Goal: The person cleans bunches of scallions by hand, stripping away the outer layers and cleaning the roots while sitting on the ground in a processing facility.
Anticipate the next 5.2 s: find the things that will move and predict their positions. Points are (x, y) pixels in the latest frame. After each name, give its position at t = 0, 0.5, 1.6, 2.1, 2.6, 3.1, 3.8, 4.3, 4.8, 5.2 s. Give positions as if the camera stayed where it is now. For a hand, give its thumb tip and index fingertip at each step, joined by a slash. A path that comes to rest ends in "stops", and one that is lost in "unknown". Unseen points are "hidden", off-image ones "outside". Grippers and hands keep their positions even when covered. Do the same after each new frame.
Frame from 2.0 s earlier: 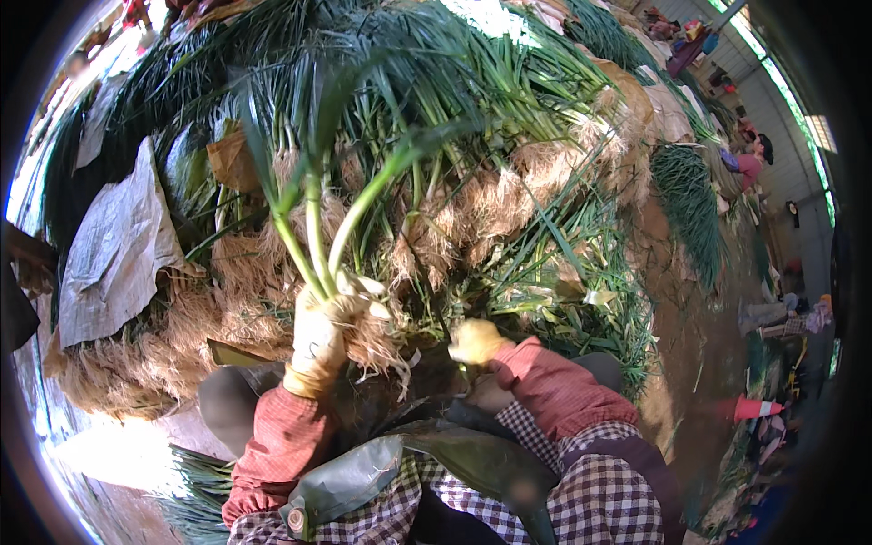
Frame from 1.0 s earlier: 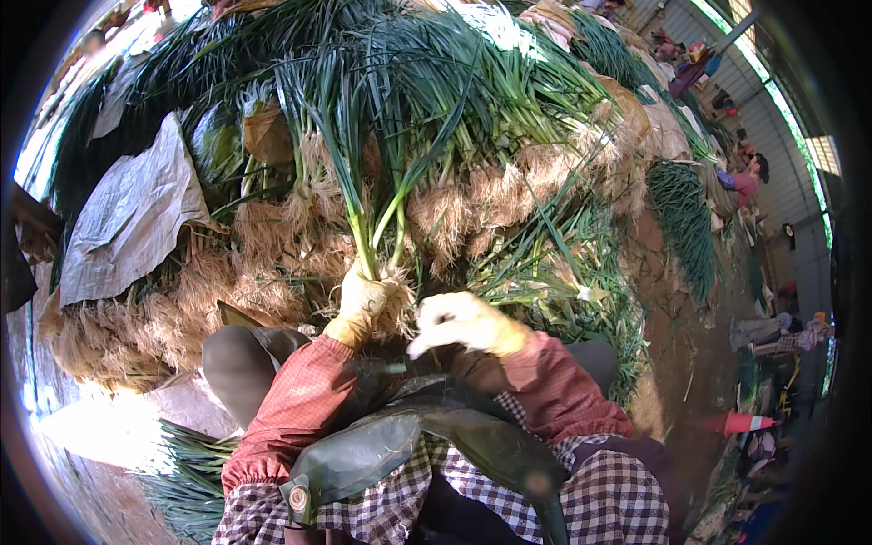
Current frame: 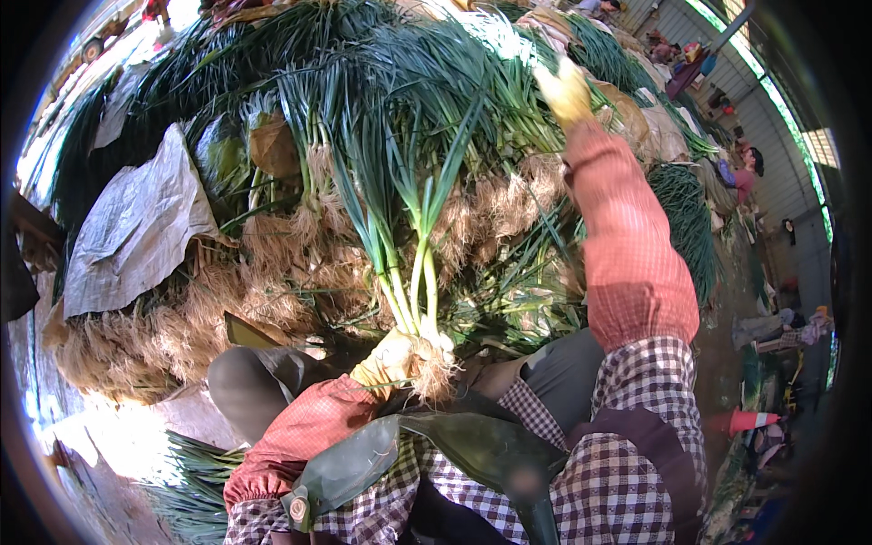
bunch of scallions: (406, 259) (409, 269) (365, 235) (357, 234) (377, 237) (383, 237) (386, 243) (404, 252) (394, 248) (404, 255)
left hand: (435, 352)/(440, 336) (432, 332)/(436, 323) (401, 311)/(401, 295) (396, 282)/(395, 282) (408, 294)/(409, 283) (405, 291)/(409, 279) (413, 313)/(409, 299) (422, 313)/(426, 304) (402, 310)/(405, 307) (428, 331)/(433, 315)
right hand: (533, 68)/(559, 57) (440, 284)/(431, 281) (514, 141)/(519, 139) (450, 244)/(450, 245) (409, 251)/(410, 230) (511, 276)/(516, 262) (403, 274)/(415, 279) (470, 294)/(467, 278) (426, 333)/(426, 331) (420, 217)/(417, 206)

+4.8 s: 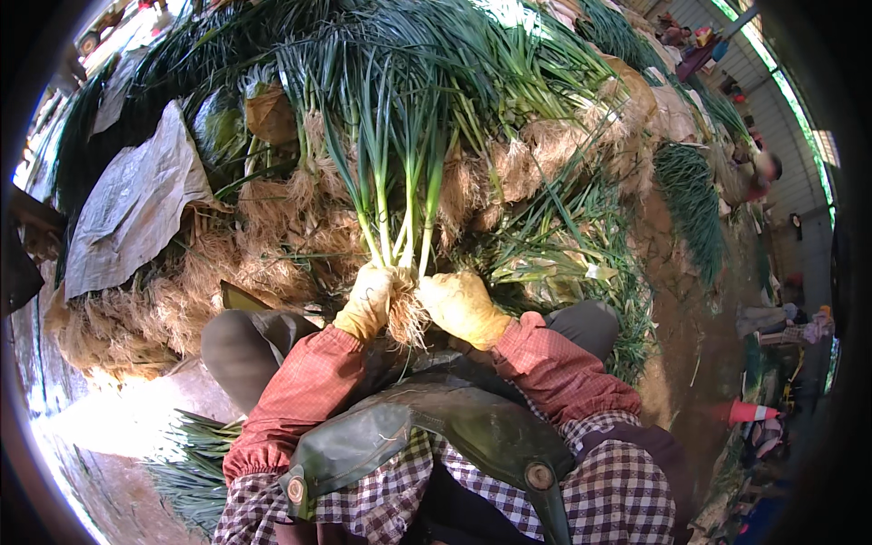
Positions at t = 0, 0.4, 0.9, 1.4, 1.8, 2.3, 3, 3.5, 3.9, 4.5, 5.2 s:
bunch of scallions: (396, 211) (405, 216) (381, 197) (363, 187) (373, 196) (370, 202) (372, 205) (367, 204) (391, 203) (379, 204) (394, 208)
scallion with roots: hidden hidden hidden hidden hidden hidden hidden hidden (474, 135) (482, 172) (435, 187)
left hand: (404, 274)/(407, 271) (429, 295)/(435, 279) (413, 271)/(419, 259) (396, 262)/(402, 241) (406, 258)/(411, 252) (398, 268)/(400, 258) (398, 267)/(402, 257) (394, 265)/(396, 260) (417, 266)/(419, 259) (410, 267)/(410, 261) (411, 271)/(424, 256)
right hand: (429, 298)/(429, 297) (424, 179)/(421, 169) (479, 161)/(491, 152) (459, 169)/(464, 170) (417, 206)/(414, 190) (420, 227)/(418, 230) (451, 322)/(452, 321) (439, 287)/(433, 286) (428, 250)/(426, 236) (469, 217)/(468, 221) (440, 213)/(434, 215)

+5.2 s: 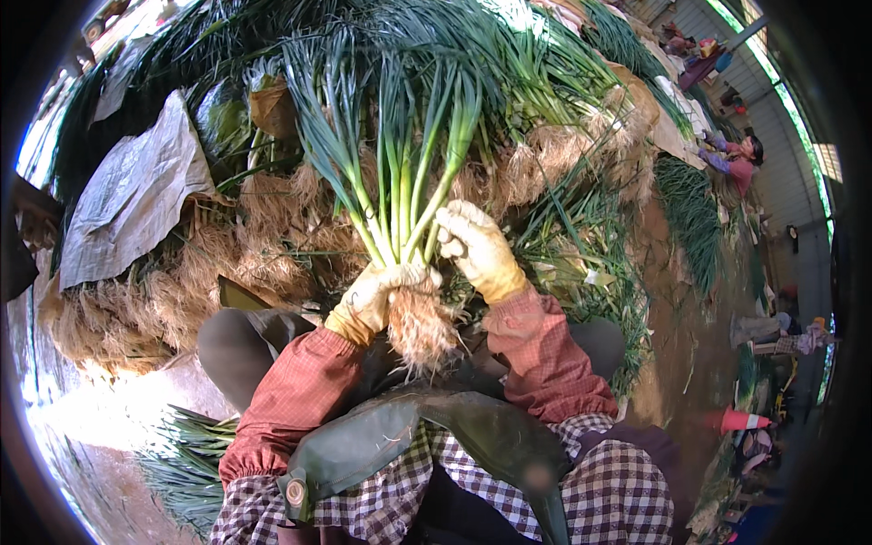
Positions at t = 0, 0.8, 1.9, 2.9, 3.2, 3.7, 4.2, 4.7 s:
bunch of scallions: (399, 207) (401, 208) (394, 208) (383, 209) (346, 198) (383, 198) (394, 199) (383, 207)
scallion with roots: (443, 188) (446, 206) (449, 184) (449, 173) (482, 158) hidden hidden hidden
left hand: (414, 272)/(427, 257) (420, 249)/(428, 253) (427, 267)/(427, 267) (412, 265)/(418, 263) (377, 259)/(377, 250) (418, 264)/(421, 250) (424, 267)/(424, 260) (414, 271)/(412, 267)
right hand: (445, 214)/(439, 216) (431, 275)/(419, 260) (448, 203)/(440, 208) (455, 185)/(438, 191) (483, 174)/(470, 178) (447, 180)/(426, 189) (463, 224)/(452, 240) (438, 217)/(437, 225)

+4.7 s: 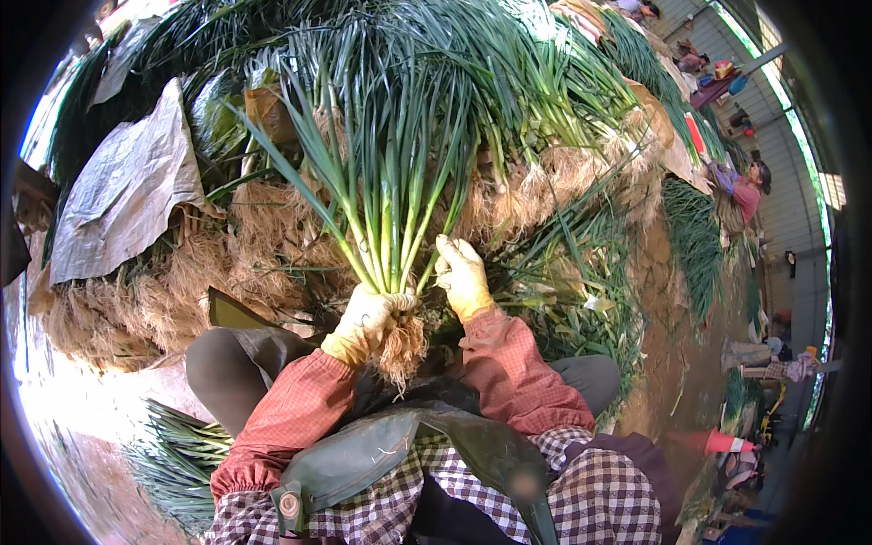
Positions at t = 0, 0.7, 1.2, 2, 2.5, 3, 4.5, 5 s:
bunch of scallions: (386, 225) (362, 211) (372, 203) (394, 222) (388, 220) (392, 223) (396, 226) (400, 221)
right hand: (442, 237)/(441, 245) (525, 255)/(529, 251) (491, 171)/(505, 172) (439, 210)/(445, 215) (556, 229)/(560, 222) (413, 278)/(419, 253) (590, 184)/(587, 181) (454, 309)/(451, 311)

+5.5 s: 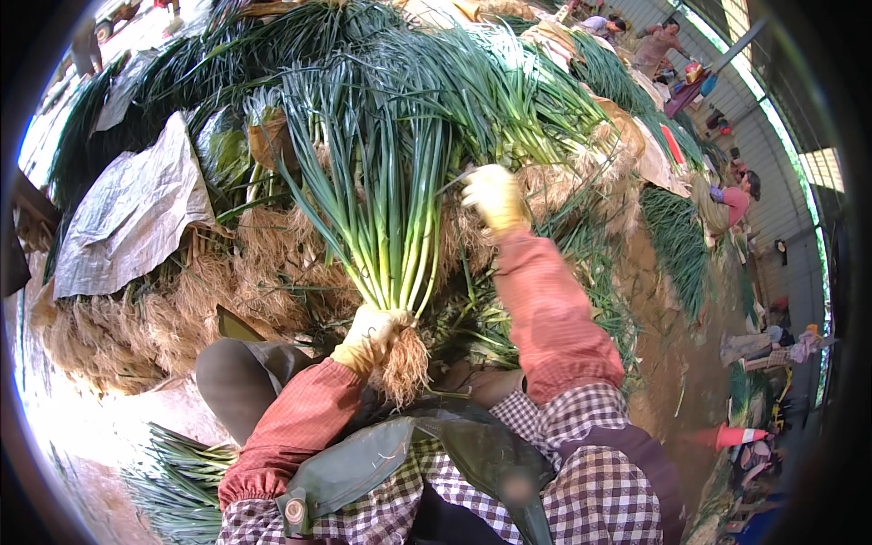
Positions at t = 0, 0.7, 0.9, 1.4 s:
thin scallion with roots: hidden (509, 227) (432, 237) (443, 230)
right hand: (474, 176)/(469, 176) (487, 263)/(483, 262) (413, 280)/(410, 280) (432, 266)/(420, 275)

